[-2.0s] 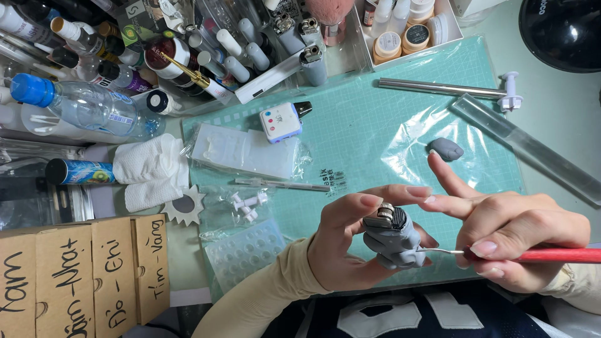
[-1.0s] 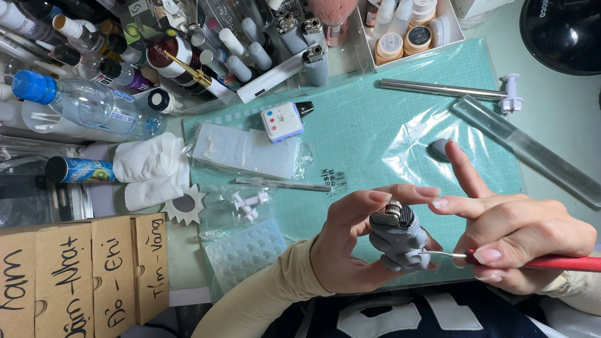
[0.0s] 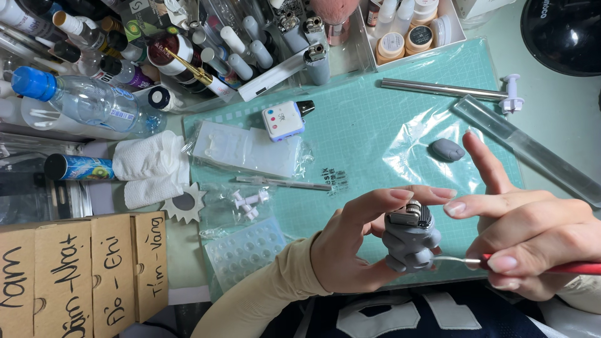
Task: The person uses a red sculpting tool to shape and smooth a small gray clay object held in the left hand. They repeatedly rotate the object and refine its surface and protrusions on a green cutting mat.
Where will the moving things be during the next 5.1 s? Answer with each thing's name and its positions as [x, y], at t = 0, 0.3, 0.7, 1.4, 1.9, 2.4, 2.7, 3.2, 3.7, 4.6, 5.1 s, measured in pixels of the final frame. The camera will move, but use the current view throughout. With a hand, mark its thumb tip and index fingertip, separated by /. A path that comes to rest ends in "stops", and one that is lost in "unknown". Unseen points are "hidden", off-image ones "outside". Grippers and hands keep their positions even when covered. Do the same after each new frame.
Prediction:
gray clay-covered lighter: [410, 238] [411, 239] [413, 239] [411, 236] [407, 219] [403, 216] [401, 214] [373, 176] [376, 190] [376, 196] [378, 198]
red-handled sculpting tool: [549, 267] [547, 265] [543, 263] [542, 255] [536, 231] [535, 227] [532, 225] [498, 158] [505, 179] [513, 180] [520, 188]
left hand: [414, 262]/[401, 207] [417, 262]/[407, 207] [417, 260]/[414, 205] [420, 267]/[411, 192] [411, 255]/[401, 171] [412, 252]/[400, 169] [410, 255]/[399, 167] [391, 226]/[355, 106] [394, 235]/[372, 128] [386, 229]/[389, 154] [384, 231]/[395, 151]
right hand: [497, 276]/[506, 265] [496, 276]/[508, 264] [487, 274]/[498, 264] [482, 260]/[491, 256] [483, 237]/[486, 232] [481, 233]/[487, 231] [474, 231]/[480, 230] [436, 168]/[438, 170] [433, 179]/[440, 184] [433, 191]/[444, 190] [434, 195]/[445, 195]

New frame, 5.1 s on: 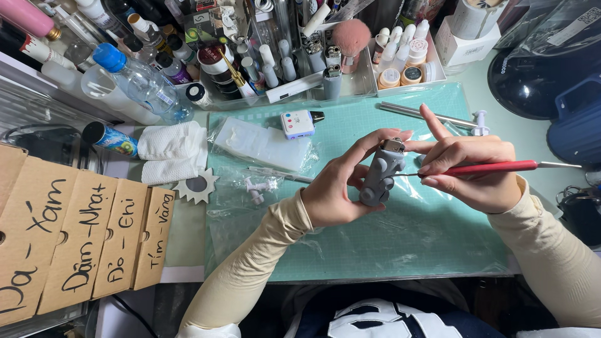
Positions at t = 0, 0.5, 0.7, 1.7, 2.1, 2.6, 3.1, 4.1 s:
gray clay-covered lighter: [381, 174] [380, 175] [381, 176] [373, 165] [375, 166] [375, 166] stops
red-handled sculpting tool: [485, 168] [486, 170] [484, 171] [482, 218] [481, 216] [483, 217] [481, 217] [487, 225]
left hand: [383, 207]/[397, 132] [379, 209]/[397, 134] [381, 210]/[395, 136] [397, 210]/[363, 119] [398, 215]/[369, 121] [399, 215]/[366, 121] [398, 215]/[366, 120] [398, 214]/[358, 120]
right hand: [424, 177]/[433, 176] [425, 181]/[433, 179] [422, 179]/[431, 179] [430, 210]/[437, 206] [429, 208]/[435, 204] [431, 206]/[439, 204] [431, 208]/[436, 204] [443, 207]/[445, 207]

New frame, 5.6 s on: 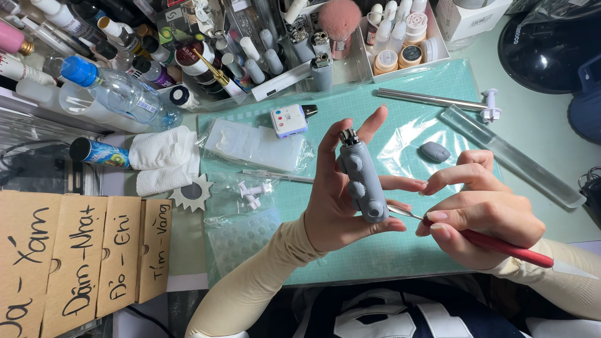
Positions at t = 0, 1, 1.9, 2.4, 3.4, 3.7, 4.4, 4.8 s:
gray clay-covered lighter: [362, 177] [360, 177] [371, 182] [372, 185] [379, 190] [383, 192] stops
red-handled sculpting tool: [486, 241] [479, 255] [500, 208] [491, 215] [503, 210] [493, 211] [493, 212] [491, 216]
left hand: [398, 228]/[348, 123] [400, 226]/[345, 124] [400, 228]/[358, 130] [397, 233]/[367, 132] [393, 239]/[383, 133] [391, 244]/[385, 136] stops
right hand: [435, 218]/[439, 214] [425, 225]/[433, 223] [448, 213]/[452, 206] [437, 220]/[442, 214] [450, 219]/[460, 220] [433, 219]/[451, 222] [434, 217]/[450, 223] [429, 216]/[449, 224]

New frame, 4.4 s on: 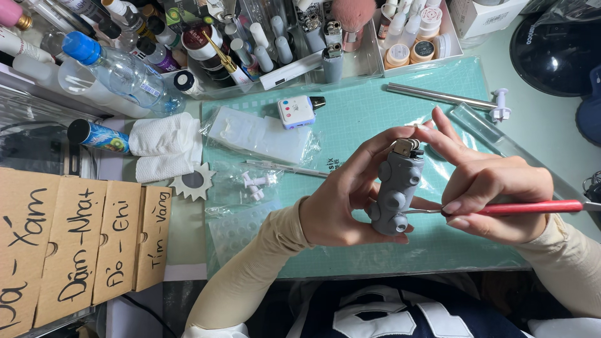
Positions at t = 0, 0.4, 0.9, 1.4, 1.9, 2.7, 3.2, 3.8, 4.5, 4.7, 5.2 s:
gray clay-covered lighter: [396, 189] [397, 187] [407, 198] [404, 202] [406, 203] [407, 204] [409, 224] [408, 230] [409, 229] [413, 207] [384, 169]
red-handled sculpting tool: [511, 208] [509, 213] [524, 209] [518, 225] [519, 226] [519, 229] [513, 234] [508, 239] [507, 235] [552, 203] [517, 252]
left hand: [402, 240]/[404, 130] [402, 239]/[405, 131] [399, 265]/[421, 141] [392, 269]/[416, 145] [394, 271]/[421, 145] [392, 274]/[424, 147] [386, 286]/[430, 194] [389, 288]/[430, 215] [386, 290]/[432, 199] [399, 274]/[421, 157] [416, 242]/[366, 126]
right hand: [448, 212]/[465, 219] [443, 211]/[464, 220] [470, 216]/[486, 218] [452, 233]/[472, 233] [453, 229]/[471, 231] [456, 229]/[473, 231] [455, 256]/[471, 252] [452, 260]/[471, 258] [453, 255]/[473, 254] [524, 214]/[512, 209] [443, 257]/[451, 234]

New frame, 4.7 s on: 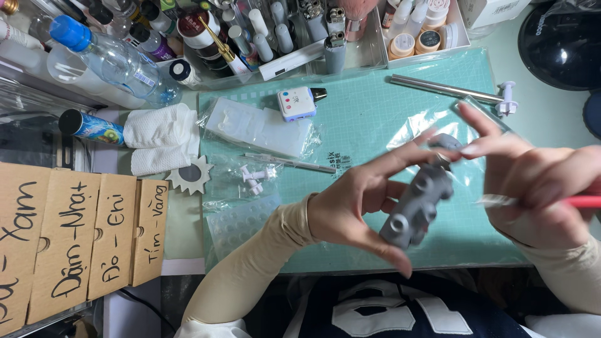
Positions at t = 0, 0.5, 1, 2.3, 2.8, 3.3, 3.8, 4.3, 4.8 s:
gray clay-covered lighter: [419, 203] [389, 163] [386, 165] [381, 167] [381, 168] [385, 167] stops
red-handled sculpting tool: [568, 201] [527, 250] [521, 249] [507, 252] [510, 255] [523, 232] [522, 230] [527, 230] [523, 227]
left hand: [402, 271]/[428, 150] [421, 238]/[372, 116] [422, 234]/[365, 121] [425, 225]/[356, 126] [424, 226]/[357, 127] [419, 228]/[362, 120] [423, 227]/[365, 120] [423, 231]/[367, 120] [424, 236]/[370, 119]
right hand: [537, 212]/[523, 205] [448, 253]/[458, 231] [450, 244]/[458, 221] [438, 232]/[446, 212] [438, 231]/[446, 213] [455, 238]/[456, 220] [454, 236]/[456, 215] [462, 236]/[457, 218] [461, 234]/[460, 221]

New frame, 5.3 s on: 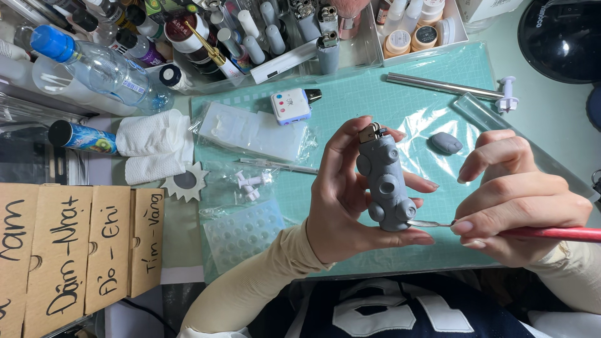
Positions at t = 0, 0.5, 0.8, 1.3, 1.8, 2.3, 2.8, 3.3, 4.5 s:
gray clay-covered lighter: [384, 178] [386, 180] [385, 180] [380, 177] [381, 176] [382, 180] [384, 182] [388, 196] [393, 199]
red-handled sculpting tool: [527, 232] [530, 233] [531, 235] [531, 239] [528, 243] [522, 245] [525, 247] [532, 242] [522, 269]
left hand: [420, 250]/[368, 126] [418, 252]/[372, 126] [417, 253]/[370, 126] [413, 253]/[365, 122] [412, 250]/[361, 119] [417, 238]/[365, 122] [415, 241]/[366, 124] [412, 261]/[382, 130] [418, 258]/[385, 135]
right hand: [463, 243]/[458, 225] [465, 244]/[461, 226] [465, 245]/[462, 227] [460, 244]/[460, 229] [456, 244]/[458, 235] [449, 253]/[452, 240] [450, 253]/[455, 242] [470, 266]/[467, 247] [442, 259]/[449, 246]

